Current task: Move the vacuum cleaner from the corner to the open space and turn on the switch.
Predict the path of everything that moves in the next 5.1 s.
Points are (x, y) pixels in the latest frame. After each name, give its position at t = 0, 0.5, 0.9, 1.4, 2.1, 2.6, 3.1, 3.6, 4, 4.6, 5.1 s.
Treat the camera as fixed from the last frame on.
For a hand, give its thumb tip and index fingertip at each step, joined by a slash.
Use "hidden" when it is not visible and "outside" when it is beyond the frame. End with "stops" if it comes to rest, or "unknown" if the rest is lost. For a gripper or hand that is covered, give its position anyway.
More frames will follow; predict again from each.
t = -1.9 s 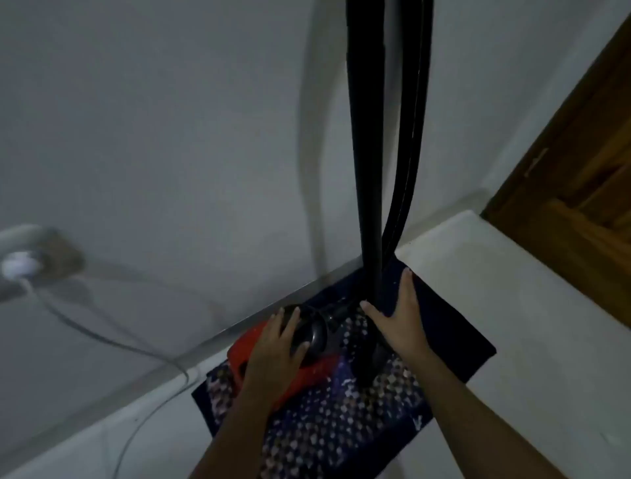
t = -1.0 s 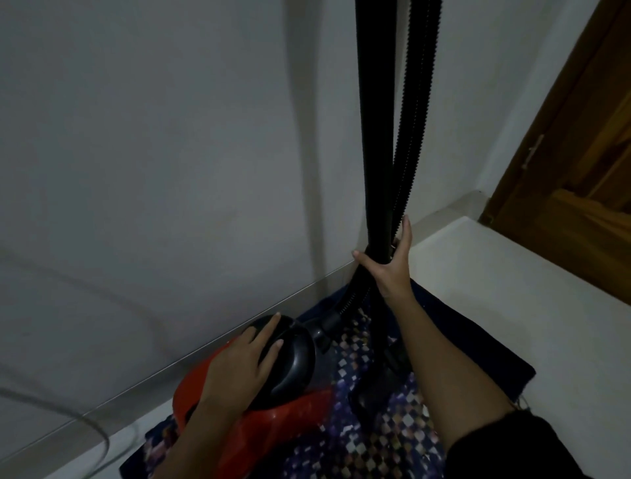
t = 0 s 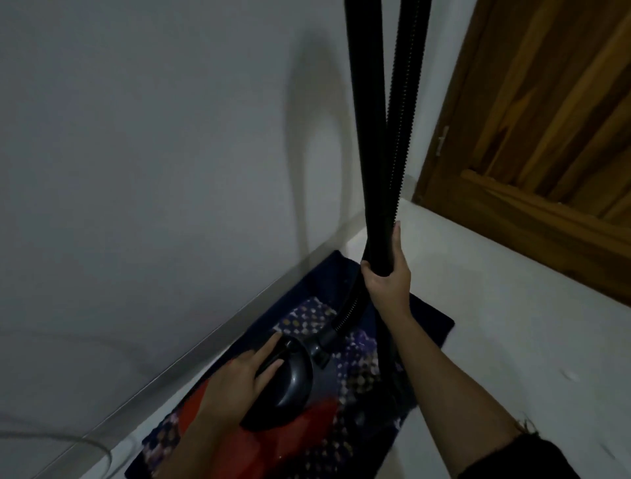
red and black vacuum canister: (264, 410) outside hidden hidden hidden hidden hidden hidden hidden outside outside
black vacuum wand with floor nozzle and hose: (378, 212) outside hidden hidden hidden hidden hidden hidden hidden hidden hidden
left hand: (274, 367)/(277, 324) outside/(521, 387) unknown
right hand: (361, 263)/(394, 225) outside unknown

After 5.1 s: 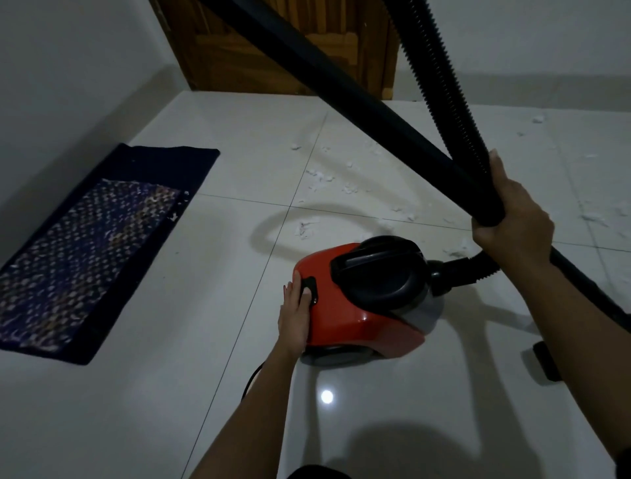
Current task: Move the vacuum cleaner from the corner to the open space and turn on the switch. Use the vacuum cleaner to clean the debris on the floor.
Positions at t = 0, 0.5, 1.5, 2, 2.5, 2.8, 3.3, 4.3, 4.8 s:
red and black vacuum canister: (365, 299) (363, 299) (377, 286) stops
black vacuum wand with floor nozzle and hose: (434, 168) (419, 178) (422, 174) (434, 204) (490, 283) outside outside outside outside
left hand: (310, 283)/(298, 266) (306, 290)/(298, 270) (426, 113)/(437, 28) (376, 162)/(403, 128) (492, 264)/(472, 226) outside/(596, 282) outside unknown
right hand: (478, 215)/(495, 150) (463, 220)/(470, 155) (474, 227)/(489, 155) (473, 256)/(482, 177) (541, 327)/(587, 299) outside (584, 298)/(623, 329) (530, 404)/(552, 353) outside

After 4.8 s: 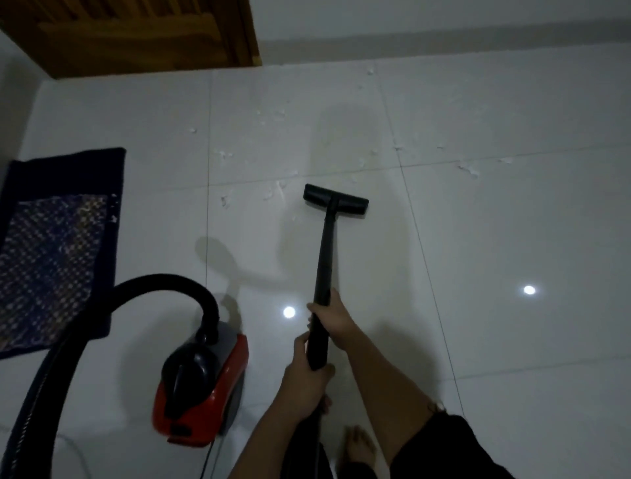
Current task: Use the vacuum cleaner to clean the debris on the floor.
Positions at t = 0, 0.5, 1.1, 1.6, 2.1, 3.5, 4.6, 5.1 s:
black vacuum wand with floor nozzle and hose: (321, 301) (323, 337) (288, 350) (259, 325) (240, 290) (188, 161) (199, 93) (238, 76)
left hand: (330, 370)/(319, 333) (334, 419)/(321, 379) (311, 440)/(293, 387) (290, 400)/(267, 356) (276, 347)/(254, 315) (209, 197)/(192, 180) (209, 112)/(200, 101) (248, 92)/(239, 80)
right hand: (309, 309)/(319, 291) (308, 347)/(320, 326) (279, 363)/(291, 333) (254, 342)/(269, 307) (239, 307)/(249, 276) (187, 182)/(202, 167) (197, 111)/(212, 102) (236, 95)/(249, 86)

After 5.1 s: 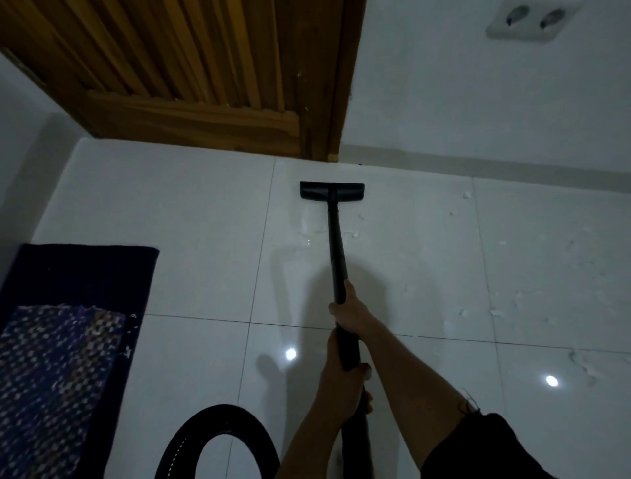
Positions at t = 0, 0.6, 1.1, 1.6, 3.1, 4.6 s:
black vacuum wand with floor nozzle and hose: (340, 291) (377, 315) (370, 347) (351, 385) outside outside
left hand: (366, 369)/(348, 321) (414, 408)/(393, 353) (407, 458)/(387, 393) outside/(366, 438) outside outside
right hand: (330, 307)/(345, 279) (365, 332)/(378, 302) (357, 362)/(371, 326) (339, 398)/(356, 360) outside/(361, 470) outside

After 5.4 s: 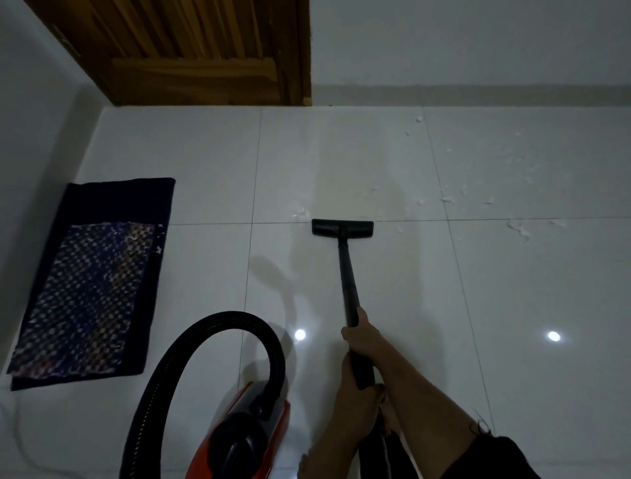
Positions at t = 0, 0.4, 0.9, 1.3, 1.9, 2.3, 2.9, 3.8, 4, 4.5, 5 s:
black vacuum wand with floor nozzle and hose: (352, 314) (384, 280) (402, 239) (392, 198) (393, 160) (417, 147) (448, 132) (456, 137) (456, 143) (455, 174) (455, 195)
left hand: (383, 390)/(371, 349) (420, 344)/(404, 310) (439, 291)/(419, 263) (423, 237)/(407, 215) (418, 188)/(406, 174) (442, 171)/(430, 157) (474, 153)/(460, 142) (483, 161)/(470, 146) (482, 169)/(468, 155) (483, 204)/(467, 187) (486, 231)/(468, 211)
right hand: (343, 331)/(359, 306) (373, 297)/(387, 275) (391, 258)/(400, 239) (383, 215)/(392, 201) (385, 176)/(395, 164) (406, 164)/(415, 154) (436, 147)/(445, 138) (443, 151)/(451, 143) (444, 158)/(452, 150) (442, 188)/(451, 178) (441, 210)/(450, 199)

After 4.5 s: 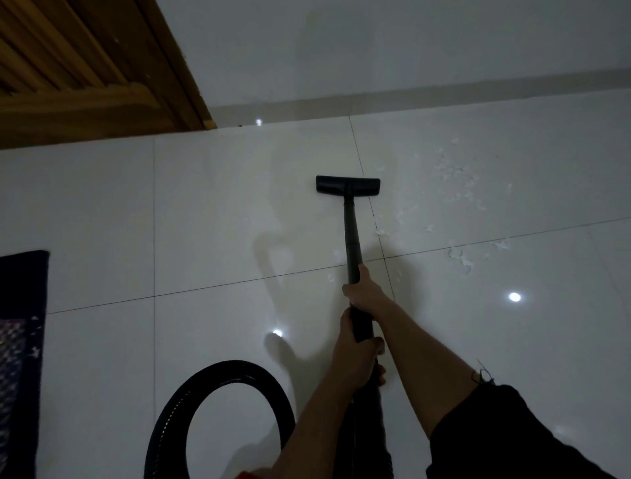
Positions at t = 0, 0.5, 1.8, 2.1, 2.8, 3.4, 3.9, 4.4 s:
black vacuum wand with floor nozzle and hose: (355, 274) (351, 316) (370, 420) (361, 466) outside outside (490, 455) (474, 378)
left hand: (381, 344)/(366, 304) (380, 402)/(363, 353) outside outside outside outside outside outside/(522, 439)
right hand: (343, 287)/(360, 261) (340, 329)/(357, 298) (356, 427)/(373, 381) (347, 472)/(365, 419) outside/(400, 478) outside/(472, 476) (467, 459)/(471, 409) (455, 391)/(461, 350)

